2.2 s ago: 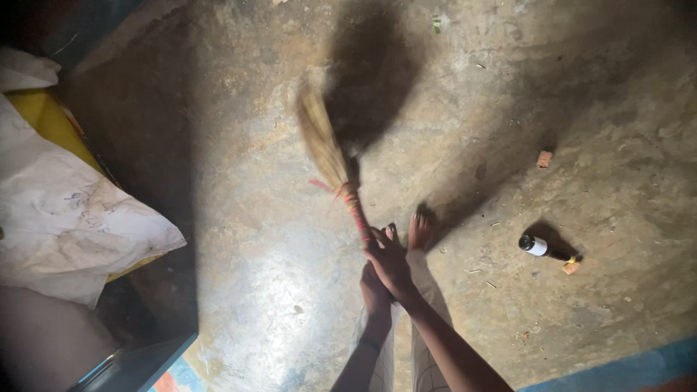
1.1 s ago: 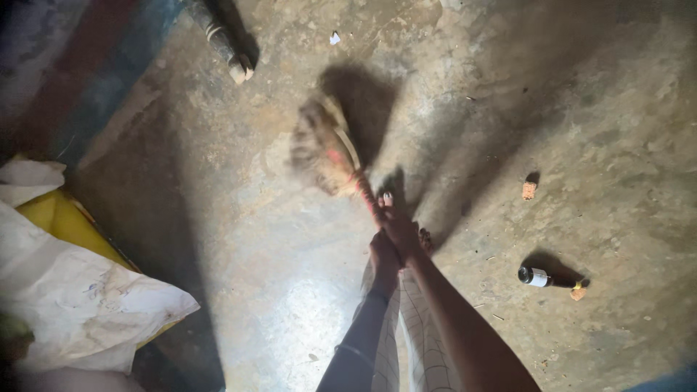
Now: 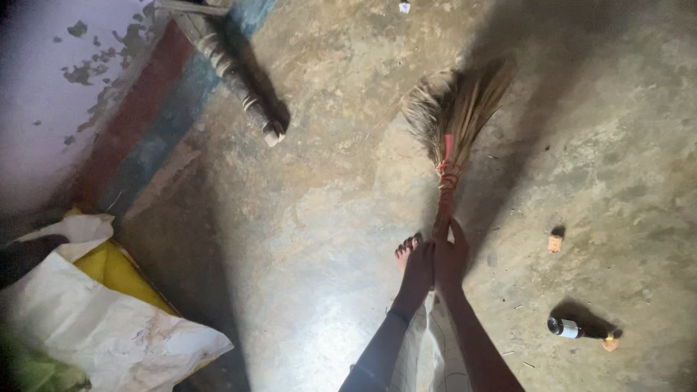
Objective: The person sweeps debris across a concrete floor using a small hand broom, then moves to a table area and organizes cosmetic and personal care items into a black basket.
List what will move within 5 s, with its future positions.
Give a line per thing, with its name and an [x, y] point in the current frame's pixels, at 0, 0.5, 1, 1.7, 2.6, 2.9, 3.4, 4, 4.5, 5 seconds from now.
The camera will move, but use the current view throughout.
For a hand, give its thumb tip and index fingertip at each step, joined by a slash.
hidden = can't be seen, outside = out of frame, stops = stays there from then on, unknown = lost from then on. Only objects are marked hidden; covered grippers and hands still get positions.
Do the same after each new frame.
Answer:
straw hand broom with red binding: [450, 161] [352, 156] [416, 86] [388, 21] [281, 7] outside outside outside outside outside
left hand: [430, 246]/[430, 239] [395, 219]/[402, 217] [427, 195]/[433, 191] [404, 142]/[411, 140] [319, 58]/[334, 66] [320, 37]/[341, 52] [333, 30]/[348, 51] [378, 39]/[381, 51] [456, 38]/[446, 39] outside/[546, 9]
right hand: [434, 227]/[442, 217] [387, 206]/[392, 197] [427, 179]/[427, 165] [409, 107]/[419, 83] [314, 35]/[316, 42] [310, 26]/[311, 34] [324, 40]/[320, 37] [365, 30]/[371, 27] [450, 7]/outside outside

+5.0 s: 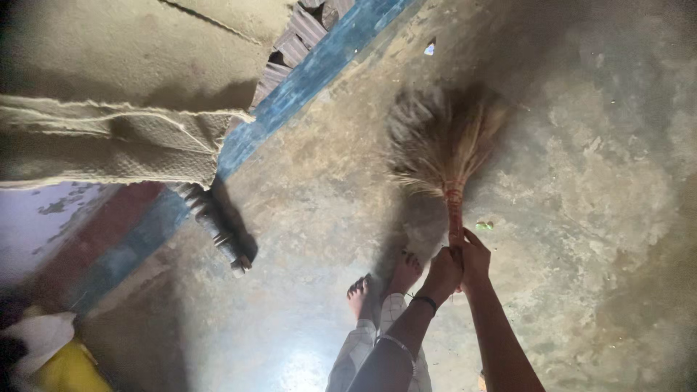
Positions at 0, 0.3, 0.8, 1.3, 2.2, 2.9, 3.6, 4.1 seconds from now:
straw hand broom with red binding: [451, 174] [415, 167] [477, 157] [360, 135] [348, 95] [504, 69] outside outside
left hand: [458, 248]/[457, 260] [439, 262]/[441, 261] [462, 238]/[463, 248] [394, 197]/[401, 207] [377, 146]/[383, 166] [487, 141]/[482, 162] [471, 50]/[464, 57] [479, 25]/[466, 40]
right hand: [455, 238]/[458, 227] [430, 250]/[435, 232] [464, 223]/[470, 209] [390, 193]/[391, 185] [372, 150]/[369, 143] [487, 130]/[492, 127] [463, 54]/[458, 54] [479, 11]/[483, 11]

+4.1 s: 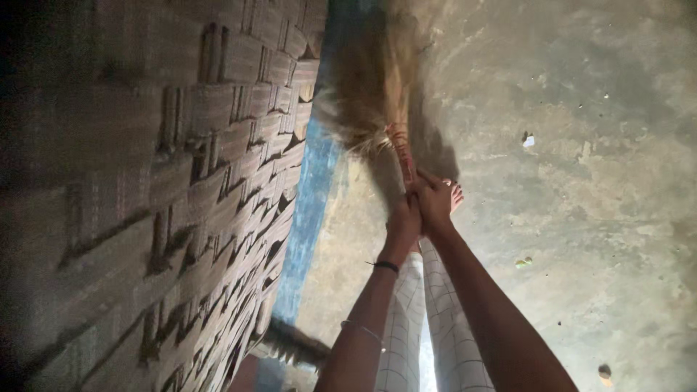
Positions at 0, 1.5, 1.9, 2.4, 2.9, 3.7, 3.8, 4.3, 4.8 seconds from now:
straw hand broom with red binding: [393, 118] [456, 27] outside outside outside [665, 51] [615, 61] [696, 113] [624, 170]
small white paper scrap: [528, 140] [528, 140] [528, 140] [528, 140] [528, 140] [528, 140] [528, 140] [604, 129] outside
left hand: [417, 188]/[414, 191] [469, 161]/[468, 162] [466, 112]/[465, 106] [422, 5]/[421, 19] [523, 23]/[507, 50] [576, 164]/[577, 171] [558, 191]/[552, 194] [610, 226]/[607, 229] [556, 254]/[558, 252]
right hand: [410, 186]/[413, 172] [467, 135]/[476, 120] [462, 94]/[475, 83] [432, 0]/outside [526, 21]/[533, 16] [588, 144]/[587, 145] [552, 172]/[558, 163] [615, 199]/[611, 195] [584, 235]/[582, 231]

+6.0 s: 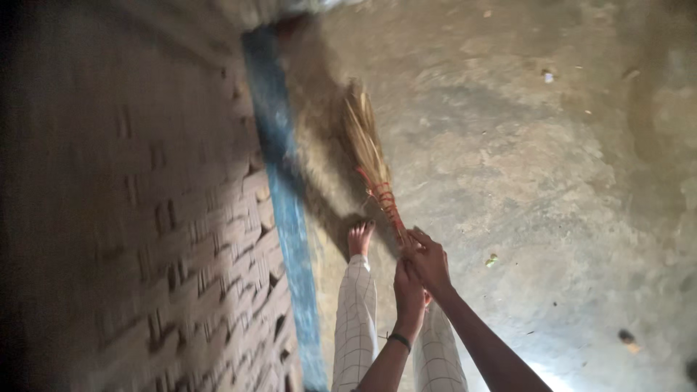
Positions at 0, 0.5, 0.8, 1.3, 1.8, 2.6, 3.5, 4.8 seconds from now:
straw hand broom with red binding: [376, 174] [343, 238] [357, 244] [382, 271] [459, 209] [509, 198] [509, 286] [500, 260]
left hand: [410, 261]/[421, 257] [377, 290]/[385, 285] [397, 291]/[396, 290] [433, 333]/[444, 336] [477, 322]/[477, 309] [492, 265]/[492, 286] [413, 290]/[406, 284] [430, 237]/[422, 233]
right hand: [404, 252]/[408, 231] [383, 279]/[385, 268] [397, 286]/[385, 269] [416, 319]/[420, 301] [469, 290]/[471, 283] [503, 244]/[502, 238] [422, 287]/[429, 291] [436, 236]/[441, 248]

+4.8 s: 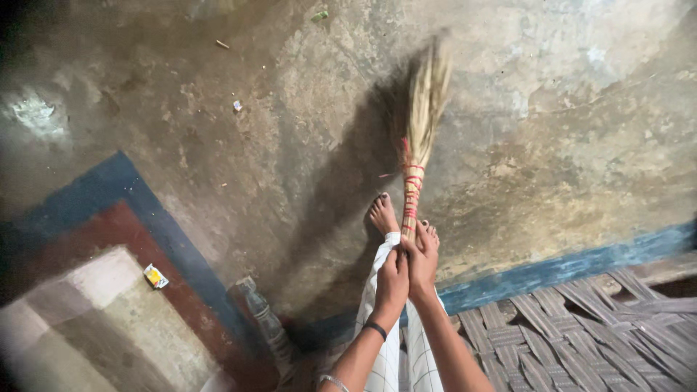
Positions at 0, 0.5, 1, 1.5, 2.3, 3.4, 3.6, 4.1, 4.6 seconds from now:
straw hand broom with red binding: [417, 150] [456, 215] [466, 154] [366, 130] [545, 90] [570, 28] outside outside outside
small green scrap: [319, 15] [319, 15] [319, 15] [319, 15] outside outside stops
left hand: [403, 251]/[404, 250] [421, 249]/[415, 258] [423, 253]/[423, 255] [379, 224]/[377, 218] [496, 202]/[494, 202] [534, 103]/[530, 117] [498, 73]/[495, 84] [588, 10]/[577, 31] outside
right hand: [403, 237]/[417, 219] [429, 243]/[423, 245] [428, 239]/[440, 222] [375, 213]/[378, 192] [500, 187]/[514, 173] [541, 91]/[541, 85] [498, 50]/[501, 31] [588, 9]/[584, 8] outside

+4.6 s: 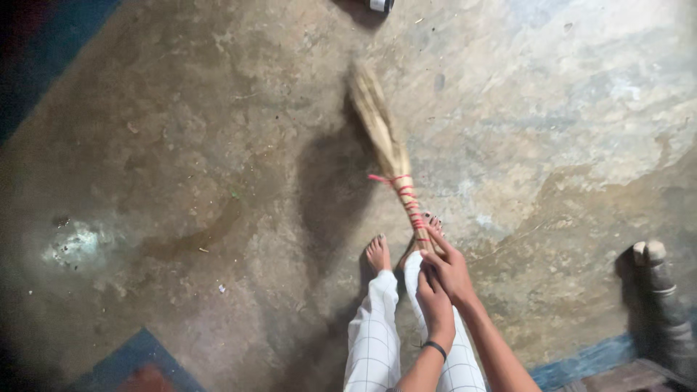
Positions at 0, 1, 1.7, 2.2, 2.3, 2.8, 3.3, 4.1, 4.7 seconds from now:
straw hand broom with red binding: [394, 163] [493, 62] outside outside outside outside outside outside outside
dark bottle with white label and yellow cap: [376, 4] [376, 4] outside outside outside outside outside stops
left hand: [432, 264]/[429, 255] [473, 159]/[475, 164] [483, 94]/[475, 94] [451, 22]/[457, 27] [446, 7]/[448, 6] outside outside outside outside
right hand: [424, 255]/[427, 230] [474, 141]/[482, 125] [471, 80]/[469, 61] [439, 14]/[430, 8] [429, 5]/outside outside outside outside outside

